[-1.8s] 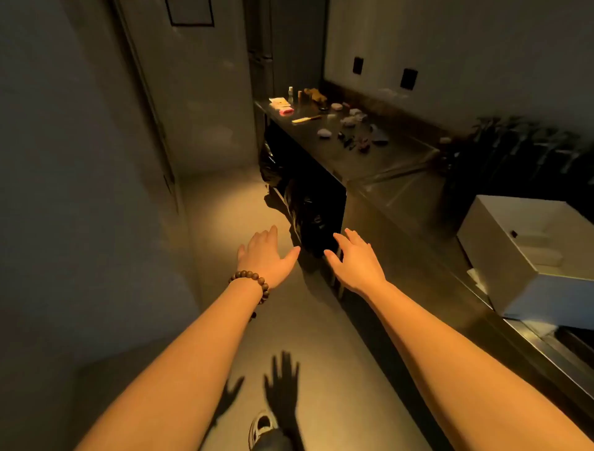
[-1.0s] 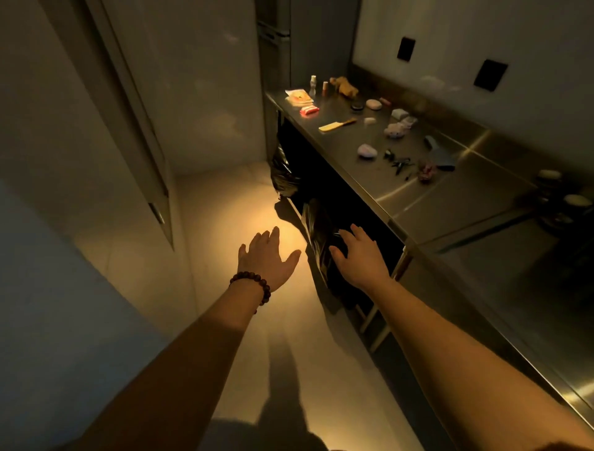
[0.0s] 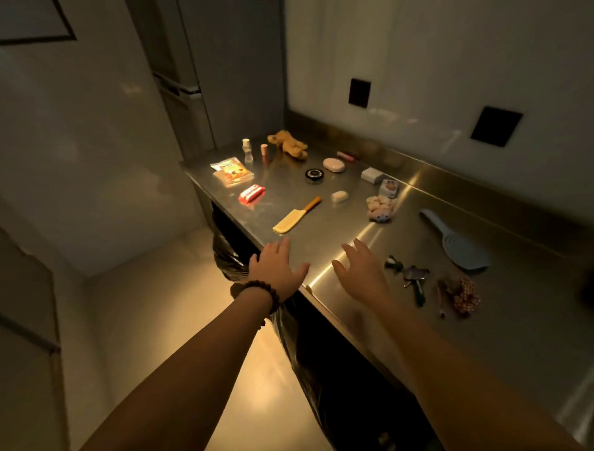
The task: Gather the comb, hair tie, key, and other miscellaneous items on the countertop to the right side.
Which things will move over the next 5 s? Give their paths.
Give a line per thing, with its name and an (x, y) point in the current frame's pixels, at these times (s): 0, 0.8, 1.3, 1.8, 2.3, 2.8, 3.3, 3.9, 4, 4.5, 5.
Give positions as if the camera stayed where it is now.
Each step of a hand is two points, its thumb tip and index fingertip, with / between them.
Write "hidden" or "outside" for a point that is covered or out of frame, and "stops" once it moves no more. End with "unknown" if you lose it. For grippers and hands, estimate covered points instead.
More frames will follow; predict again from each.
yellow comb with wooden handle: (296, 216) (296, 216) (296, 216) (296, 216) (317, 218) (382, 240) (516, 359) (538, 388) (539, 382) (529, 374) (529, 374)
small pastel pouch: (360, 265) (360, 265) (360, 265) (360, 265) (346, 259) (403, 288) (550, 423) (550, 430) (551, 427) (564, 446) (564, 446)
bunch of keys: (411, 277) (411, 277) (411, 277) (411, 277) (411, 277) (411, 277) (411, 277) (411, 277) (411, 277) (411, 277) (418, 288)
left hand: (307, 260)/(286, 234) (304, 198)/(306, 184) (305, 210)/(312, 194) (308, 220)/(307, 206) (312, 228)/(316, 224) (370, 254)/(382, 242) (504, 375)/(512, 359) (524, 402)/(532, 384) (531, 400)/(540, 371) (432, 281)/(424, 242) (426, 305)/(430, 267)
right hand: (334, 260)/(342, 244) (326, 208)/(341, 202) (332, 222)/(351, 217) (341, 253)/(366, 248) (340, 256)/(354, 249) (394, 282)/(415, 276) (530, 409)/(576, 408) (537, 416)/(579, 417) (539, 406)/(584, 410) (440, 282)/(475, 264) (453, 298)/(459, 280)

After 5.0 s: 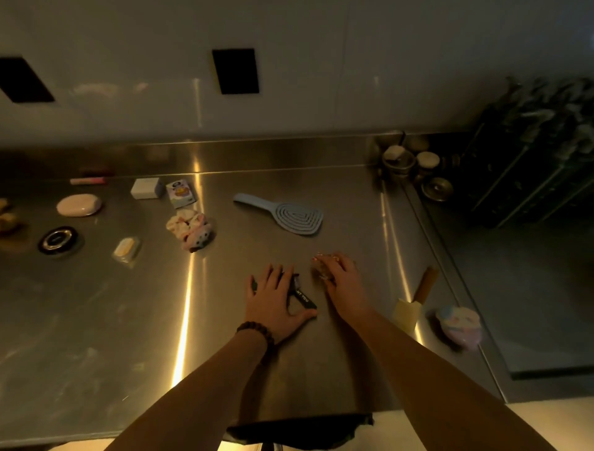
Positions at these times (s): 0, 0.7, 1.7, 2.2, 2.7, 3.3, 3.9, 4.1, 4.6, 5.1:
bunch of keys: (295, 291) (383, 314) hidden hidden (368, 303) hidden hidden hidden hidden hidden
red checkered hair tie: (324, 267) (393, 280) hidden hidden (403, 286) stops
cream and pink scrunchie: (189, 228) (189, 228) (198, 227) (220, 221) (331, 225) (393, 321) (388, 311) (389, 312) (377, 304) (377, 304)
blue hairbrush: (284, 214) (284, 214) (277, 210) (293, 213) (436, 226) (473, 280) (421, 274) (423, 273) (416, 274) (416, 274)
left hand: (317, 308)/(290, 262) (403, 330)/(385, 270) (214, 230)/(179, 204) (226, 226)/(218, 206) (335, 238)/(332, 210) (402, 354)/(393, 292) (402, 336)/(360, 271) (402, 335)/(362, 271) (259, 279)/(235, 254) (22, 325)/outside
right hand: (326, 275)/(319, 253) (392, 304)/(393, 268) (252, 218)/(259, 190) (267, 207)/(260, 192) (406, 218)/(404, 188) (439, 272)/(438, 237) (378, 269)/(383, 248) (380, 257)/(386, 239) (279, 266)/(286, 241) (113, 275)/(114, 246)

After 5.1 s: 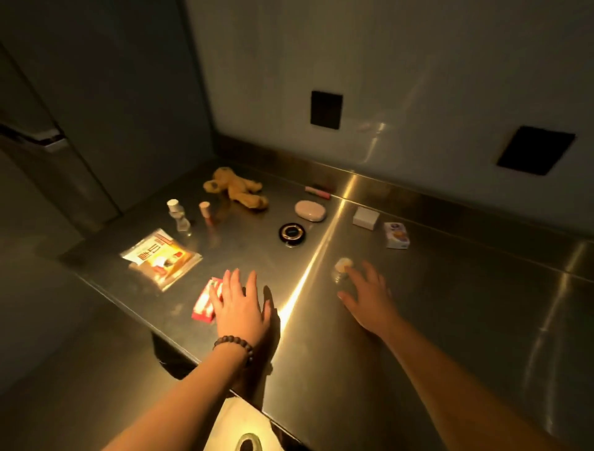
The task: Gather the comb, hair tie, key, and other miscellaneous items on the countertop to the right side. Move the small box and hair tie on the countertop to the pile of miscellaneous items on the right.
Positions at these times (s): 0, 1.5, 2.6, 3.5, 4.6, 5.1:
red snack packet: (208, 299) (311, 238) outside outside outside outside
small clear case with cream insert: (343, 268) (352, 267) hidden outside outside outside
round black compact with gold ring: (291, 233) (313, 239) outside hidden outside outside
left hand: (270, 297)/(253, 269) (317, 245)/(312, 222) outside outside (495, 328)/(470, 284) (339, 264)/(329, 235)
right hand: (340, 290)/(346, 264) (340, 264)/(345, 253) outside outside (520, 346)/(534, 321) (369, 270)/(383, 255)

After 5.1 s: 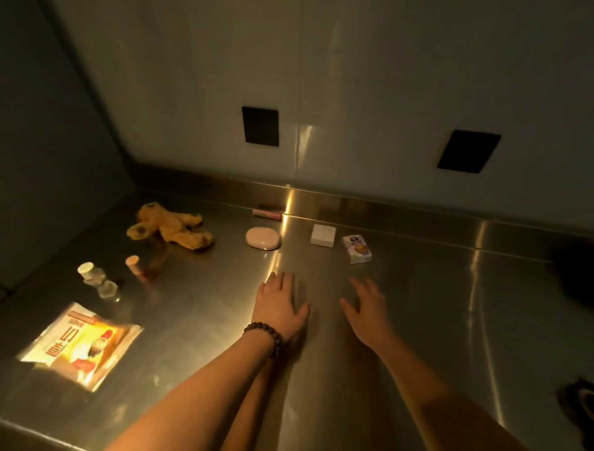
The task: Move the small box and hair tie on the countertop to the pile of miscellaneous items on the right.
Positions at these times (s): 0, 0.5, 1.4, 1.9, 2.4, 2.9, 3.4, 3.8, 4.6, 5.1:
pink oval case: (263, 238) (293, 256) (362, 295) outside outside outside outside stops
small printed tissue pack: (356, 248) (349, 245) (407, 300) outside outside outside outside stops
slim pink lip gloss: (267, 214) (267, 214) (267, 214) (267, 214) (267, 214) (267, 214) (267, 214) (267, 214) (270, 213) (292, 233)
white cube charger: (323, 235) (323, 235) (323, 235) (323, 235) (323, 235) (323, 235) (323, 235) (323, 235) (320, 234) (331, 263)
left hand: (310, 300)/(292, 267) (290, 246)/(276, 216) (373, 306)/(367, 282) outside/(562, 437) outside/(583, 445) outside (506, 386)/(481, 328) (329, 300)/(304, 266) (274, 228)/(269, 206) (288, 234)/(289, 231)
right hand: (341, 298)/(351, 276) (334, 251)/(356, 229) (398, 297)/(411, 291) outside outside outside (549, 393)/(581, 377) (362, 299)/(374, 275) (312, 238)/(317, 221) (325, 268)/(333, 246)

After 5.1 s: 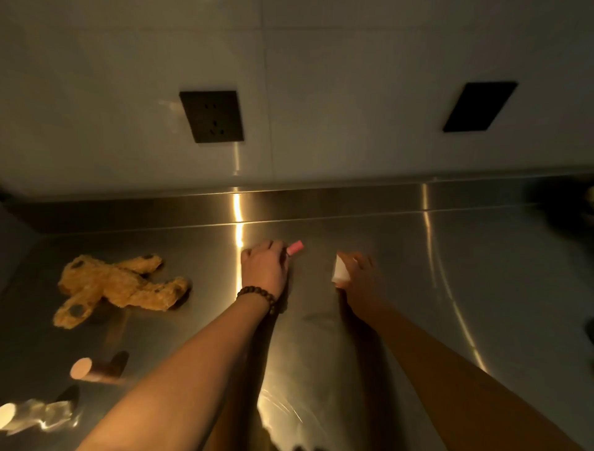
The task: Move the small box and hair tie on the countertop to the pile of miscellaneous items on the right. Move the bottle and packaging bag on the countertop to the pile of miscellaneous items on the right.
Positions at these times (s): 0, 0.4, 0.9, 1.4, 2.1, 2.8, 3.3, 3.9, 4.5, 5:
slim pink lip gloss: (291, 249) (438, 270) outside outside outside stops
white cube charger: (343, 270) (489, 288) outside outside hidden hidden hidden hidden hidden hidden
clear bottle with white cap: (35, 415) (35, 415) (35, 415) (35, 415) (35, 415) (35, 415) (35, 415) (35, 415) outside outside
short peach-capped cosmetic tube: (91, 371) (91, 371) (91, 371) (91, 371) (91, 371) (91, 371) (91, 371) (91, 371) outside outside
left hand: (285, 252)/(285, 246) (430, 277)/(426, 274) outside outside outside outside/(296, 440) outside (56, 424)/outside outside outside
right hand: (340, 280)/(341, 249) (485, 304)/(502, 273) outside outside outside (374, 442)/(357, 380) outside (72, 394)/(94, 331) outside outside

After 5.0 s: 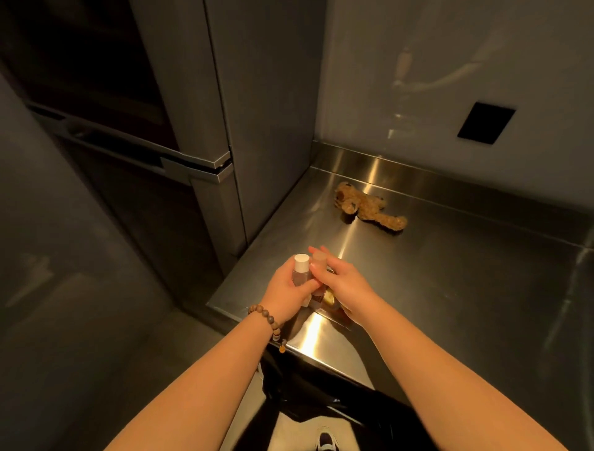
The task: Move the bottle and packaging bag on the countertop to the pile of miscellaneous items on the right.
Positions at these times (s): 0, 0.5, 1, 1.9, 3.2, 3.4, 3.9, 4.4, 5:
clear bottle with white cap: (301, 272) (273, 271) (383, 275) outside outside outside outside outside outside
short peach-capped cosmetic tube: (318, 266) (288, 265) (398, 273) outside outside outside outside outside hidden
yellow and white snack bag: (328, 296) (321, 290) (429, 308) outside outside stops
left hand: (324, 275)/(320, 262) (292, 274)/(283, 260) (398, 282)/(390, 267) outside outside outside outside outside outside
right hand: (306, 260)/(304, 246) (315, 310)/(328, 271) (425, 324)/(447, 297) outside outside outside outside outside outside

